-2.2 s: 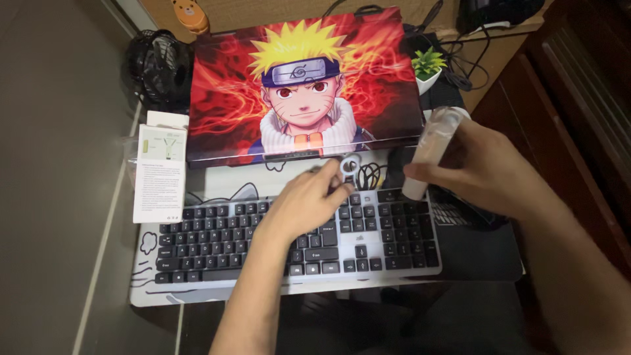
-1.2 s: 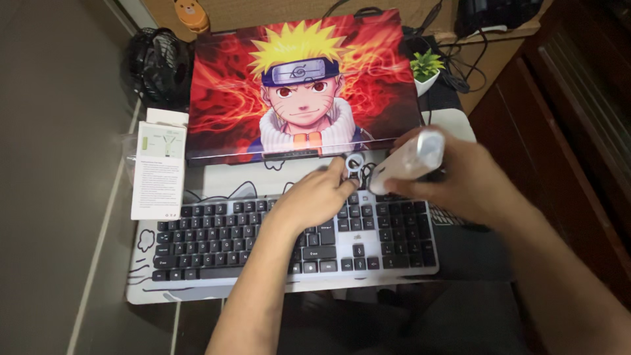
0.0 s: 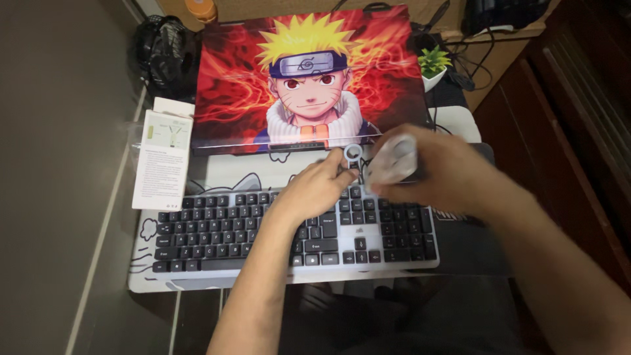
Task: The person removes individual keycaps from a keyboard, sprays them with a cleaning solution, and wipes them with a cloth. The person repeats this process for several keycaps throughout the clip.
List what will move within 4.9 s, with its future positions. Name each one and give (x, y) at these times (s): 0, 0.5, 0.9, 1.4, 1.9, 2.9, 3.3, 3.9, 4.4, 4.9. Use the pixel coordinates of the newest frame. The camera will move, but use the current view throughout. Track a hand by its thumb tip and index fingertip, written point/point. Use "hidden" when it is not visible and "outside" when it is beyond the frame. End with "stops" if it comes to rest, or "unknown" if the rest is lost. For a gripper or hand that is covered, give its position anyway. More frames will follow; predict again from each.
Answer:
white cleaning brush tool: (391, 163) (393, 163) (390, 168) (395, 164) (305, 187) (293, 212) (287, 216) (282, 210) (285, 229) (263, 212)
light blue ring keycap puller: (353, 155) (354, 155) (353, 156) (336, 148) (236, 161) (228, 194) (223, 195) (221, 196) (220, 197) (217, 200)
black keycap: (354, 169) (355, 168) (354, 169) (338, 161) (247, 171) hidden hidden hidden hidden hidden
left hand: (355, 172)/(342, 168) (356, 173)/(343, 169) (357, 172)/(347, 165) (338, 167)/(330, 167) (250, 179)/(242, 172) (237, 205)/(222, 192) (233, 207)/(217, 193) (230, 207)/(217, 196) (230, 206)/(215, 196) (226, 209)/(211, 200)
right hand: (378, 199)/(379, 154) (383, 198)/(379, 153) (385, 204)/(377, 154) (384, 197)/(387, 154) (294, 220)/(296, 171) (291, 247)/(284, 202) (291, 257)/(284, 211) (282, 251)/(275, 209) (283, 269)/(271, 218) (258, 244)/(258, 201)

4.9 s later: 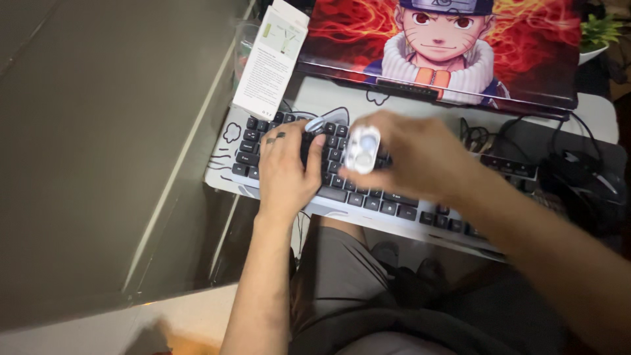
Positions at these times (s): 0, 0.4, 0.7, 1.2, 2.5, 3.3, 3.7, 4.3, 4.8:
white cleaning brush tool: (362, 150) (369, 127) (350, 158) (364, 167) (369, 158) (362, 181) (407, 123) (364, 164) (358, 161)
light blue ring keycap puller: (314, 124) (314, 123) (312, 123) (309, 124) (308, 142) (307, 136) (309, 135) (307, 136) (290, 137)
left hand: (320, 136)/(308, 122) (318, 137)/(306, 122) (317, 136)/(304, 122) (313, 136)/(302, 122) (314, 154)/(305, 134) (313, 144)/(303, 128) (315, 144)/(304, 128) (313, 144)/(303, 128) (303, 143)/(292, 130)
right hand: (348, 181)/(359, 137) (354, 166)/(358, 125) (341, 193)/(344, 146) (362, 195)/(354, 153) (360, 197)/(358, 151) (354, 208)/(351, 165) (378, 159)/(384, 118) (355, 202)/(357, 157) (358, 202)/(357, 156)

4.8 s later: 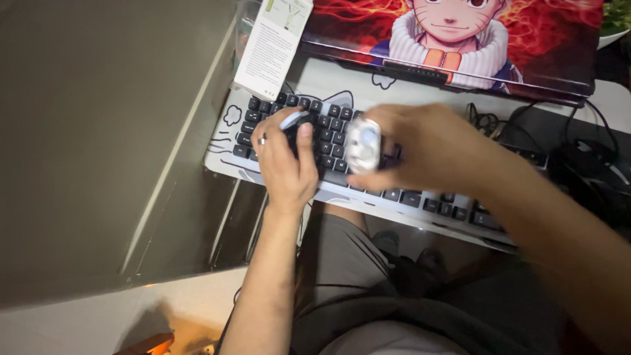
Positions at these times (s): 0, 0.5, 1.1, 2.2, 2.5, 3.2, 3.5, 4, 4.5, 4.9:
white cleaning brush tool: (363, 146) (381, 88) (422, 129) (409, 129) (349, 99) (355, 84) (307, 116) (474, 111) outside outside
light blue ring keycap puller: (293, 119) (285, 122) (291, 120) (293, 121) (290, 121) (243, 124) (243, 128) (294, 127) (456, 124) (497, 136)
black keycap: hidden hidden hidden hidden hidden hidden hidden hidden (460, 136) (496, 146)
left hand: (306, 126)/(295, 112) (300, 127)/(288, 115) (305, 127)/(293, 112) (306, 129)/(294, 113) (304, 129)/(292, 114) (261, 129)/(251, 120) (261, 133)/(249, 127) (312, 138)/(298, 124) (455, 144)/(446, 124) (490, 152)/(492, 129)
right hand: (362, 188)/(362, 140) (371, 132)/(386, 95) (411, 165)/(387, 116) (406, 163)/(368, 121) (348, 135)/(332, 88) (335, 129)/(344, 79) (296, 157)/(303, 106) (449, 158)/(448, 120) (628, 128)/outside outside

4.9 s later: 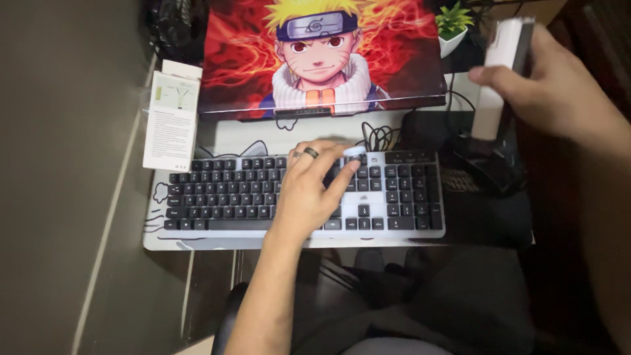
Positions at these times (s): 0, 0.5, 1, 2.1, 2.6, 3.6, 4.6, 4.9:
white cleaning brush tool: (501, 81) (452, 107) (488, 203) (491, 198) (505, 135) (512, 145) (486, 176) (484, 210)
light blue ring keycap puller: (354, 152) (341, 140) (390, 137) (399, 136) (402, 140) (404, 139) (396, 135) (395, 132)
black keycap: (357, 160) (354, 150) (406, 146) (415, 142) (419, 146) (417, 147) (411, 138) (410, 137)
left hand: (354, 166)/(348, 147) (356, 159)/(350, 155) (387, 155)/(395, 153) (401, 149)/(412, 147) (403, 150)/(418, 149) (399, 148)/(415, 152) (401, 147)/(412, 141) (396, 145)/(412, 139)
right hand: (479, 80)/(509, 44) (439, 96)/(462, 76) (450, 223)/(492, 158) (457, 230)/(494, 166) (455, 166)/(533, 87) (480, 176)/(566, 99) (449, 207)/(505, 140) (452, 240)/(487, 170)

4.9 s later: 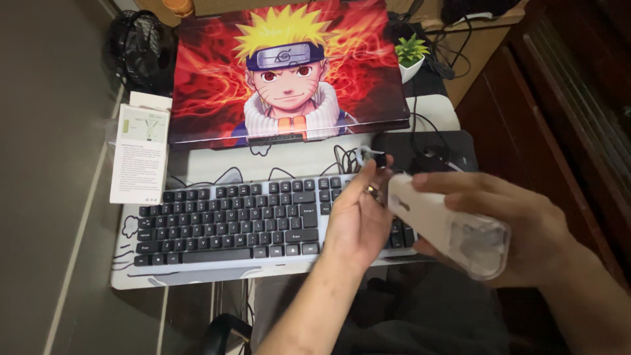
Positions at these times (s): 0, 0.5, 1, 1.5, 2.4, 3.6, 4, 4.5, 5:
white cleaning brush tool: (446, 225) (468, 158) (452, 209) (461, 180) (439, 186) (477, 103) (446, 109) stops
light blue ring keycap puller: (367, 155) (373, 160) (369, 154) (372, 159) (366, 163) (353, 156) (359, 158) (363, 163) (362, 171)
black keycap: (381, 160) (387, 166) (383, 161) hidden hidden (370, 163) (375, 169) (377, 174) (374, 182)
black wired computer mouse: (436, 164) (436, 164) (436, 164) (436, 164) (436, 164) (436, 164) (436, 164) (436, 164) (462, 179)
left hand: (367, 167)/(382, 161) (374, 173)/(388, 173) (368, 165)/(382, 160) (371, 169)/(384, 173) (368, 174)/(375, 176) (359, 171)/(366, 169) (373, 180)/(376, 179) (377, 184)/(377, 181) (378, 187)/(368, 177)
right hand: (421, 254)/(444, 188) (431, 190)/(488, 120) (428, 244)/(443, 184) (429, 210)/(454, 151) (411, 214)/(447, 148) (453, 109)/(485, 73) (422, 109)/(450, 86) (466, 150)/(490, 113) (446, 216)/(483, 178)

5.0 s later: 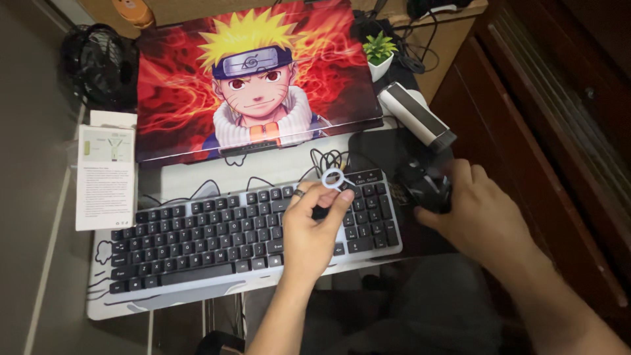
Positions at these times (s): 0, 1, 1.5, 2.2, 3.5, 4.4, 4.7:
white cleaning brush tool: (416, 116) (472, 113) (457, 160) (457, 108) (398, 118) stops
light blue ring keycap puller: (334, 179) (451, 213) (406, 173) (396, 155) (351, 170) (328, 173) (346, 153)
black keycap: (347, 189) hidden hidden hidden (345, 185) (324, 185) (325, 181)
black wired computer mouse: (425, 185) (442, 164) (446, 167) (441, 204) stops
left hand: (351, 195)/(340, 185) (439, 227)/(431, 206) (402, 191)/(394, 172) (394, 170)/(384, 158) (350, 191)/(341, 177) (329, 191)/(324, 177) (328, 197)/(322, 180)
right hand: (422, 216)/(454, 176) (458, 148)/(478, 122) (429, 199)/(477, 171) (454, 131)/(473, 126) (354, 176)/(349, 162) (337, 159)/(334, 167) (368, 135)/(351, 149)

